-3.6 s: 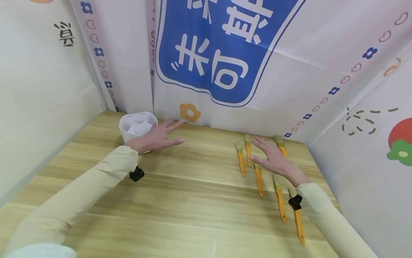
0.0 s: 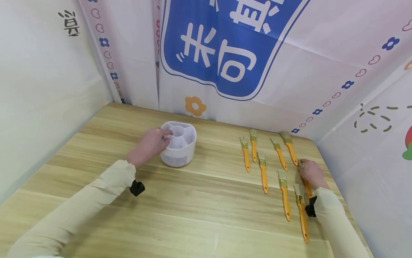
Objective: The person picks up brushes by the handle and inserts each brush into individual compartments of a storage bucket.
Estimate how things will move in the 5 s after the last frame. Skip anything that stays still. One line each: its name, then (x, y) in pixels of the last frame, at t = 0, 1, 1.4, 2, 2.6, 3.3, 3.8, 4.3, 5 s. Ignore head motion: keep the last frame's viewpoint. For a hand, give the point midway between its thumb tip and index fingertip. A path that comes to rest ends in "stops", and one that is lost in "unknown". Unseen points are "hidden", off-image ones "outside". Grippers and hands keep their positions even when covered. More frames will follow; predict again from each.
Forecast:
white compartment storage bucket: (178, 144) (203, 162) stops
orange-handled paintbrush: (306, 182) (305, 181) (311, 180) (313, 179) (304, 177) (292, 174) (286, 174) (277, 174) (266, 173)
left hand: (166, 137) (191, 154) stops
right hand: (294, 164) (294, 164) (301, 162) (303, 158) (294, 156) (281, 154) (275, 154) (267, 153) (256, 152)

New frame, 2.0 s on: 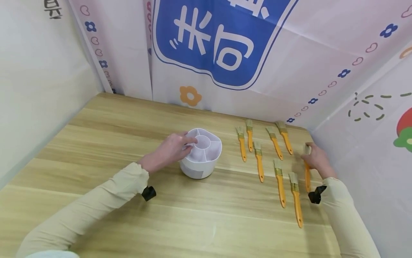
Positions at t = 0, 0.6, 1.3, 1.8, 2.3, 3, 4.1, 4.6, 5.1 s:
orange-handled paintbrush: (308, 168) (299, 167) (287, 164) (281, 164) (273, 164) (262, 164) (252, 161) (247, 158) (243, 154)
right hand: (298, 149) (290, 146) (277, 144) (271, 144) (263, 144) (252, 143) (242, 141) (238, 136) (236, 133)

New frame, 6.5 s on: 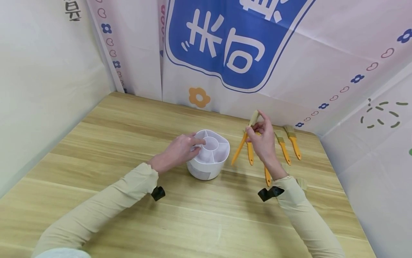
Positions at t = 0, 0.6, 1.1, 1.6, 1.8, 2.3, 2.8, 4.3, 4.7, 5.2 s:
orange-handled paintbrush: (245, 138) (247, 132) (239, 136) (223, 146) (219, 149) stops
right hand: (246, 118) (251, 113) (242, 118) (218, 135) (212, 142) (208, 147) (213, 145) (265, 157) (269, 161) (275, 166)

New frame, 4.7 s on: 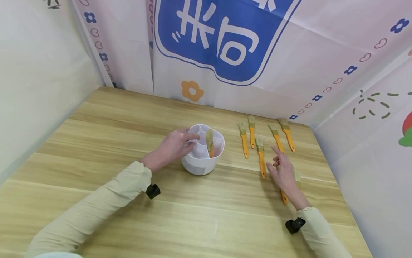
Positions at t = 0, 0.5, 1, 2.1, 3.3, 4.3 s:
orange-handled paintbrush: (296, 176) (296, 176) (296, 176) (297, 197) (285, 188) (273, 181)
right hand: (264, 155) (269, 160) (276, 164) (292, 175) (279, 165) (265, 157)

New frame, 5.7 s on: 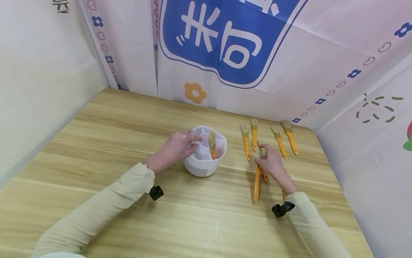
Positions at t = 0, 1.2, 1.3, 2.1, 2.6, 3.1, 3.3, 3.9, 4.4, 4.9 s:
orange-handled paintbrush: (259, 175) (249, 162) (248, 160) (245, 148) (248, 136) (249, 131) (248, 130) (225, 145) (226, 144) (226, 149)
right hand: (252, 152) (246, 138) (246, 137) (248, 127) (255, 116) (259, 113) (256, 114) (221, 131) (220, 131) (236, 135)

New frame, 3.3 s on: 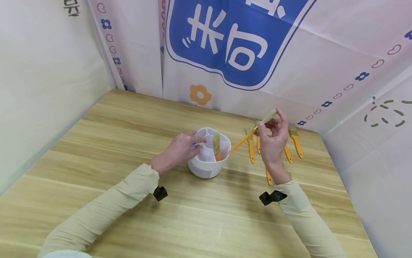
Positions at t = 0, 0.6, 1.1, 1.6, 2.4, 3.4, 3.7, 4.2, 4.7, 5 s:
orange-handled paintbrush: (253, 132) (229, 146) (230, 145) (230, 150) stops
orange-handled paintbrush: (288, 171) (288, 171) (288, 171) (288, 171) (288, 171) (288, 171) (288, 171) (295, 187) (294, 188) (290, 188)
right hand: (261, 115) (226, 132) (224, 133) (240, 137) (257, 147) (275, 153) (282, 157) (284, 160) (284, 164) (283, 164)

